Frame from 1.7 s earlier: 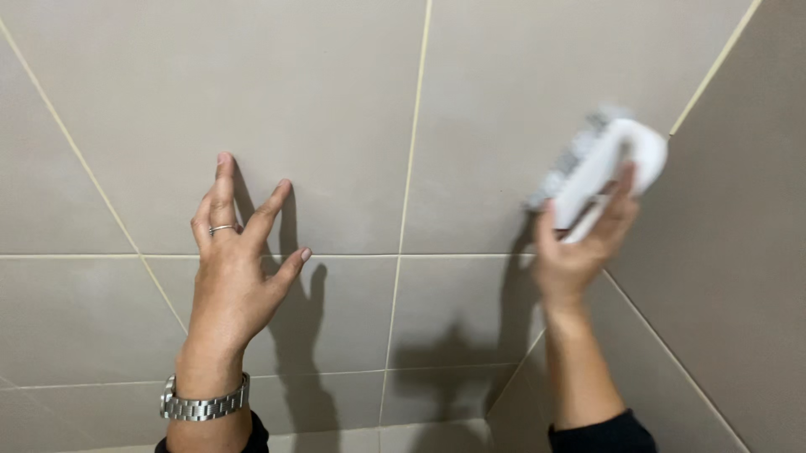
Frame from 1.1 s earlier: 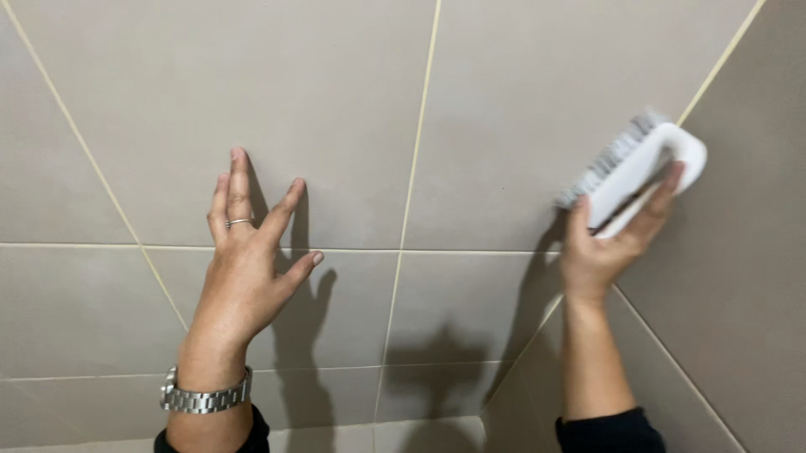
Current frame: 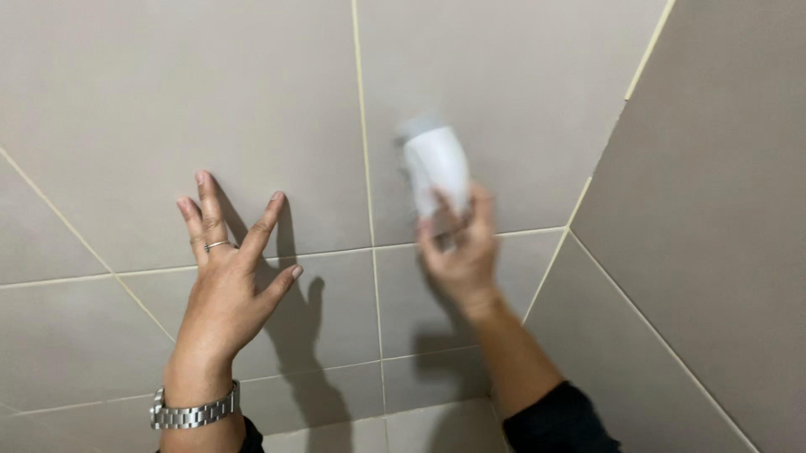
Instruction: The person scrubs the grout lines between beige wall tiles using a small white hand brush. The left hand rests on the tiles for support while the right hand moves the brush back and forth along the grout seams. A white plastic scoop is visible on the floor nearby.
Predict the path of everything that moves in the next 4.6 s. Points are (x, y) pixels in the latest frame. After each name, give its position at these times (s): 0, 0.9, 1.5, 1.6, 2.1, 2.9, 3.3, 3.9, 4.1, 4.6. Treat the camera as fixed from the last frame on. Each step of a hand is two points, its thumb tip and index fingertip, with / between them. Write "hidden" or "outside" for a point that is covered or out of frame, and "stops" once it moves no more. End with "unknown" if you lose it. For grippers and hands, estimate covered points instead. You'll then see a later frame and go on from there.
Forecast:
small white scrub brush: (437, 174) (574, 139) (506, 149) (582, 143) (459, 174) (548, 142) (356, 209) (534, 152) (404, 186) (473, 165)
right hand: (425, 227)/(437, 194) (543, 179)/(612, 140) (475, 198)/(521, 154) (547, 178)/(628, 144) (440, 224)/(474, 181) (513, 180)/(589, 148) (367, 267)/(351, 238) (496, 190)/(569, 159) (405, 230)/(410, 205) (442, 215)/(493, 179)

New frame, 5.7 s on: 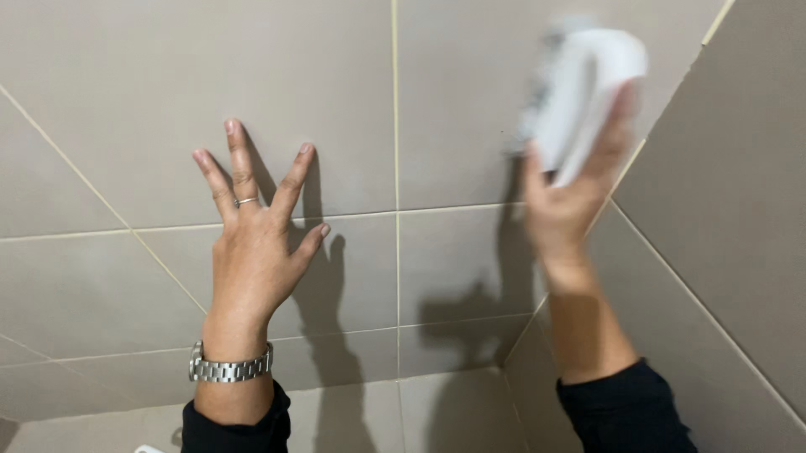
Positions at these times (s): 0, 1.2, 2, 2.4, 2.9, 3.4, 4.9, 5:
small white scrub brush: (583, 98) (406, 162) (455, 133) (528, 112) (619, 97) (445, 137) (590, 105) (632, 102)
right hand: (540, 144)/(629, 103) (411, 210)/(409, 183) (450, 190)/(483, 154) (487, 172)/(560, 123) (570, 138)/(678, 108) (441, 192)/(468, 148) (549, 147)/(640, 108) (582, 121)/(698, 101)

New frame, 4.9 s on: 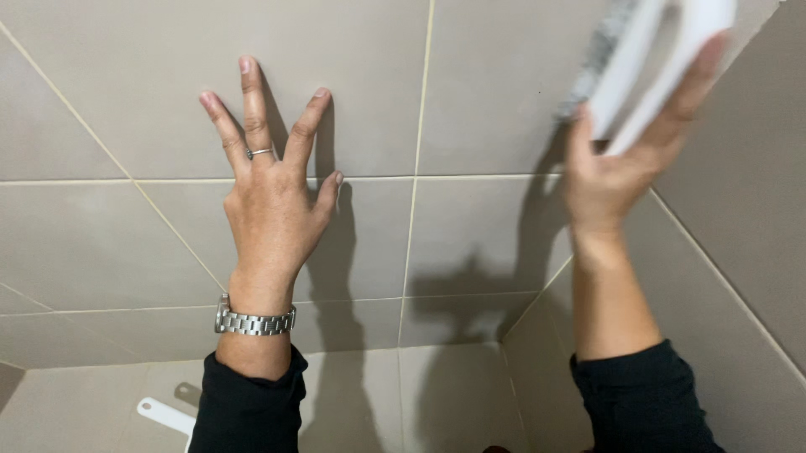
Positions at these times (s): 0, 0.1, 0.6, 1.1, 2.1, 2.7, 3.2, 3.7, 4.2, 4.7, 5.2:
small white scrub brush: (649, 63) (698, 62) (474, 100) (599, 72) (458, 105) (467, 109) (541, 89) (608, 74) (473, 97) (470, 104) (595, 73)
right hand: (590, 112)/(714, 66) (634, 83)/(782, 60) (460, 160)/(508, 115) (546, 126)/(649, 82) (454, 166)/(494, 126) (462, 160)/(519, 115) (500, 145)/(583, 100) (562, 111)/(680, 70) (462, 154)/(518, 111) (450, 168)/(497, 127) (555, 125)/(656, 83)

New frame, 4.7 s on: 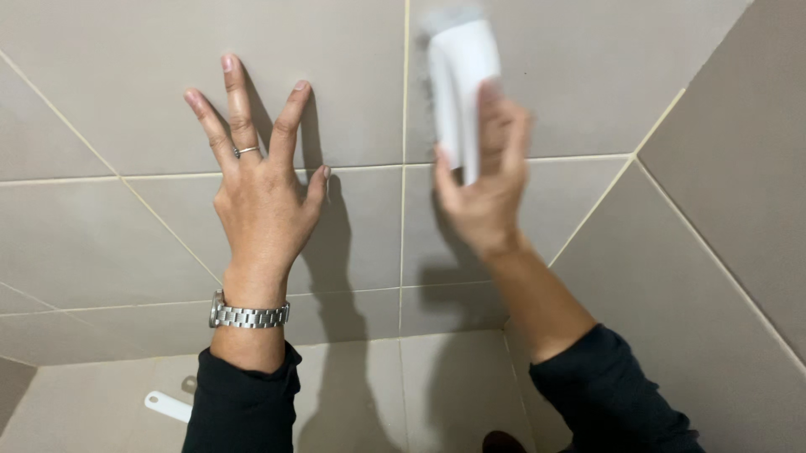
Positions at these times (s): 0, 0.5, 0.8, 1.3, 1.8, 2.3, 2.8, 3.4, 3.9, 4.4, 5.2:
small white scrub brush: (461, 88) (588, 52) (386, 138) (584, 55) (523, 66) (406, 122) (537, 72) (532, 81) (432, 108) (436, 108) (419, 118)
right hand: (443, 155)/(489, 111) (550, 108)/(649, 59) (405, 185)/(388, 156) (540, 112)/(641, 62) (495, 128)/(568, 71) (417, 175)/(430, 134) (505, 133)/(586, 80) (503, 126)/(588, 77) (435, 165)/(470, 120) (433, 166)/(472, 126) (426, 168)/(455, 126)

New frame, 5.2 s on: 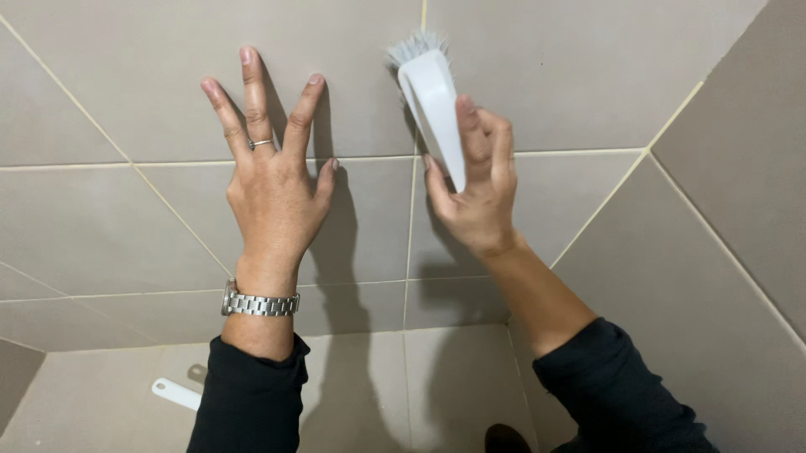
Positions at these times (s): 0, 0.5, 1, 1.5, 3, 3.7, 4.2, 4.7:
small white scrub brush: (432, 107) (454, 98) (512, 79) (588, 60) (431, 161) (390, 182) (463, 139) (420, 122)
left hand: (318, 169)/(320, 84) (319, 169)/(317, 85) (318, 167)/(314, 84) (328, 169)/(319, 86) (341, 179)/(317, 84) (343, 195)/(331, 104) (434, 212)/(420, 160) (426, 178)/(382, 109)
right hand: (437, 159)/(470, 115) (449, 153)/(503, 109) (485, 139)/(566, 80) (550, 104)/(659, 56) (427, 205)/(451, 174) (418, 228)/(400, 187) (444, 190)/(485, 160) (385, 242)/(423, 169)

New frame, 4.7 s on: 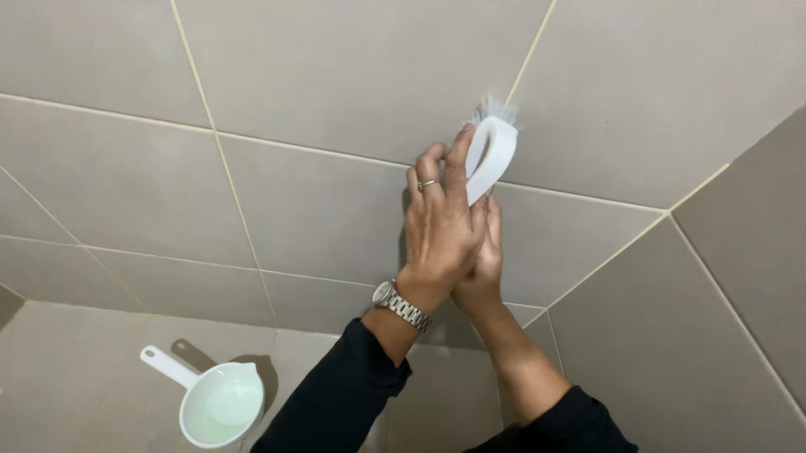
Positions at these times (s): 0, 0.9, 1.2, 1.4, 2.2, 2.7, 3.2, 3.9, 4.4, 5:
small white scrub brush: (487, 151) (345, 89) (399, 102) (282, 77) (340, 84) (311, 78) (400, 108) (306, 87) (442, 137) (487, 181)
left hand: (484, 201)/(466, 134) (364, 132)/(309, 84) (404, 136)/(377, 89) (315, 111)/(246, 73) (358, 128)/(304, 75) (330, 118)/(283, 69) (400, 146)/(384, 90) (327, 120)/(279, 82) (442, 172)/(434, 121) (491, 208)/(496, 170)
right hand: (425, 252)/(475, 192) (499, 279)/(499, 241) (477, 294)/(469, 260) (498, 274)/(499, 241) (490, 280)/(490, 249) (498, 277)/(496, 247) (505, 273)/(503, 247) (511, 271)/(509, 248) (519, 267)/(517, 244) (513, 272)/(501, 254)

